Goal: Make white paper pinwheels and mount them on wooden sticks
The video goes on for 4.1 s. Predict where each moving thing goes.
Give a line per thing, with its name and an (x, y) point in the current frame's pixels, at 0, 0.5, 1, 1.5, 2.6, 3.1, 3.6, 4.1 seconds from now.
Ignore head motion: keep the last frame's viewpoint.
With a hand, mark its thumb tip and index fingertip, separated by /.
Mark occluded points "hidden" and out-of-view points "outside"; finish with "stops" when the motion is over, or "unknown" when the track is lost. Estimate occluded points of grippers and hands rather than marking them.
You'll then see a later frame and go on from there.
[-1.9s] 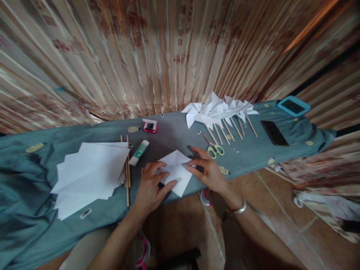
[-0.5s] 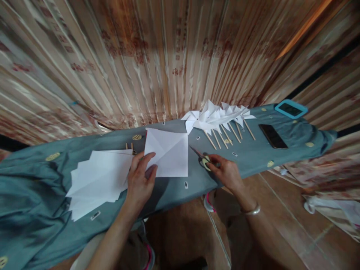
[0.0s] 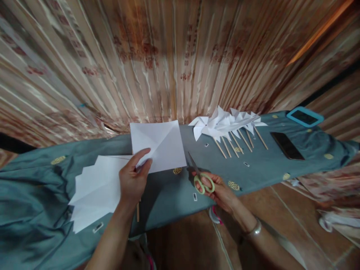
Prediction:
creased white paper square: (158, 146) (144, 152) (159, 152) (162, 153) (163, 156) (163, 156) (168, 159) (168, 158)
green-handled scissors: (199, 175) (193, 183) (195, 185) stops
left hand: (152, 159)/(149, 151) (139, 167)/(136, 157) (153, 168)/(151, 157) (155, 169)/(153, 158) (155, 171)/(155, 159) (155, 171)/(155, 160) (159, 173)/(160, 162) (159, 173)/(159, 162)
right hand: (200, 179)/(193, 175) (199, 193)/(186, 182) (200, 199)/(187, 185) (202, 201)/(189, 186) (201, 206)/(190, 190) stops

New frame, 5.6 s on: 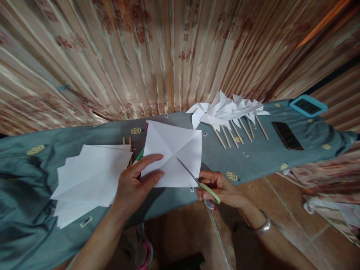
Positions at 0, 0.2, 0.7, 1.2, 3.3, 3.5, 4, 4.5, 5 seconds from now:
creased white paper square: (172, 155) (172, 155) (172, 154) (161, 150) (145, 139) (153, 140) (156, 141) stops
green-handled scissors: (199, 183) (199, 183) (199, 183) (219, 172) (191, 187) (192, 185) stops
left hand: (160, 170)/(162, 158) (162, 170)/(162, 157) (164, 170)/(161, 158) (155, 166)/(150, 153) (135, 147)/(136, 140) (142, 148)/(143, 142) (145, 151)/(142, 140) (145, 151)/(141, 139) (148, 151)/(144, 140)
right hand: (200, 199)/(190, 185) (200, 199)/(189, 185) (201, 198)/(190, 187) (225, 185)/(208, 174) (187, 206)/(183, 195) (188, 204)/(185, 196) (188, 204)/(185, 195) stops

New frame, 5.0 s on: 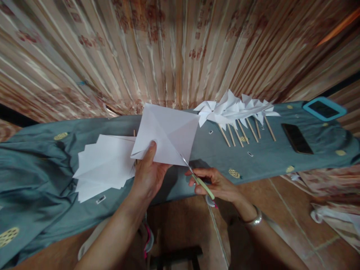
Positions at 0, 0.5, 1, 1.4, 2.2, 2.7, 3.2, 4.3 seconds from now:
creased white paper square: (166, 134) (167, 135) (166, 134) (166, 134) (173, 138) (172, 138) (175, 140) (179, 142)
left hand: (157, 142)/(154, 132) (156, 142)/(150, 130) (157, 140)/(154, 130) (157, 141)/(152, 130) (162, 144)/(161, 134) (162, 144)/(156, 132) (164, 145)/(163, 134) (167, 148)/(166, 137)
right hand: (192, 193)/(188, 184) (193, 193)/(190, 186) (193, 192)/(186, 180) (193, 191)/(187, 181) (194, 190)/(188, 183) (193, 190)/(188, 180) (193, 192)/(194, 186) (193, 190)/(199, 186)

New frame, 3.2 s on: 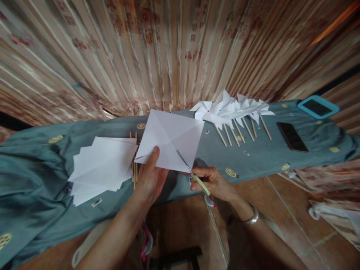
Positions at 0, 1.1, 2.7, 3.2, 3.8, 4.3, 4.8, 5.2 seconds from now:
creased white paper square: (170, 141) (174, 143) (160, 138) (185, 166) (186, 157) (181, 143) (147, 135) (147, 135)
green-handled scissors: (192, 174) (193, 174) (194, 175) (218, 149) (222, 149) (217, 145) (194, 167) (186, 178)
left hand: (159, 146)/(159, 135) (162, 149)/(161, 138) (150, 145)/(147, 136) unknown
right hand: (189, 193)/(190, 187) (189, 191)/(196, 186) (193, 194)/(193, 185) (207, 159)/(207, 149) (209, 154)/(210, 145) (204, 148)/(205, 142) (192, 175)/(183, 170) (185, 194)/(176, 186)

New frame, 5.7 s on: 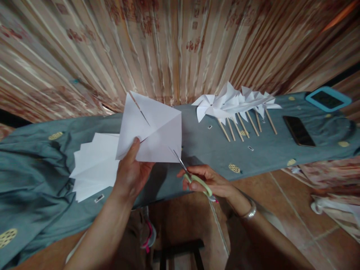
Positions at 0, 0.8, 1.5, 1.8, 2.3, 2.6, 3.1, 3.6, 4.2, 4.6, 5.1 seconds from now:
creased white paper square: (152, 130) (153, 130) (151, 130) (151, 131) (150, 131) (153, 132) (159, 135) (162, 136) (164, 138) (166, 139) (168, 139)
left hand: (139, 138)/(139, 129) (140, 140)/(137, 129) (138, 139)/(136, 128) (137, 139)/(136, 129) (154, 147)/(144, 133) (156, 149)/(147, 134) (160, 152)/(153, 138) (164, 154)/(158, 141) (166, 154)/(158, 140) (167, 156)/(161, 144) (168, 157)/(160, 143)
right hand: (188, 188)/(178, 181) (187, 188)/(177, 180) (184, 190)/(177, 181) (184, 192)/(179, 182) (184, 191)/(178, 180) (185, 190)/(178, 180) (185, 188)/(179, 179) (186, 187)/(183, 180) (186, 188)/(187, 182) (186, 190)/(186, 179) (186, 189)/(182, 177)

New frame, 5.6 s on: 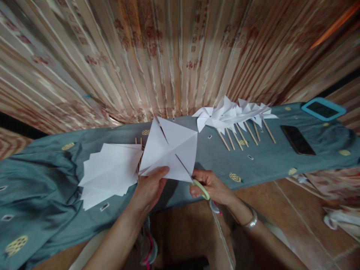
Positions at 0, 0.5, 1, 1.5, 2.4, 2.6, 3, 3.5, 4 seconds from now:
creased white paper square: (170, 149) (171, 149) (171, 149) (161, 147) (187, 171) (186, 151) (174, 156) (149, 143) (154, 145)
green-handled scissors: (192, 178) (192, 179) (192, 178) (196, 181) (215, 160) (215, 154) (201, 159) (188, 179) (184, 183)
left hand: (172, 166)/(164, 153) (173, 166)/(164, 152) (172, 167)/(167, 154) (162, 162)/(157, 151) (172, 164)/(174, 164) (165, 161)/(176, 151) (179, 163)/(175, 153) (155, 152)/(146, 144) (159, 156)/(152, 158)
right hand: (188, 195)/(183, 185) (188, 195)/(183, 185) (188, 194)/(184, 185) (198, 200)/(190, 188) (206, 170)/(206, 161) (202, 160)/(204, 156) (188, 168)/(194, 160) (185, 190)/(178, 181) (180, 198)/(175, 192)

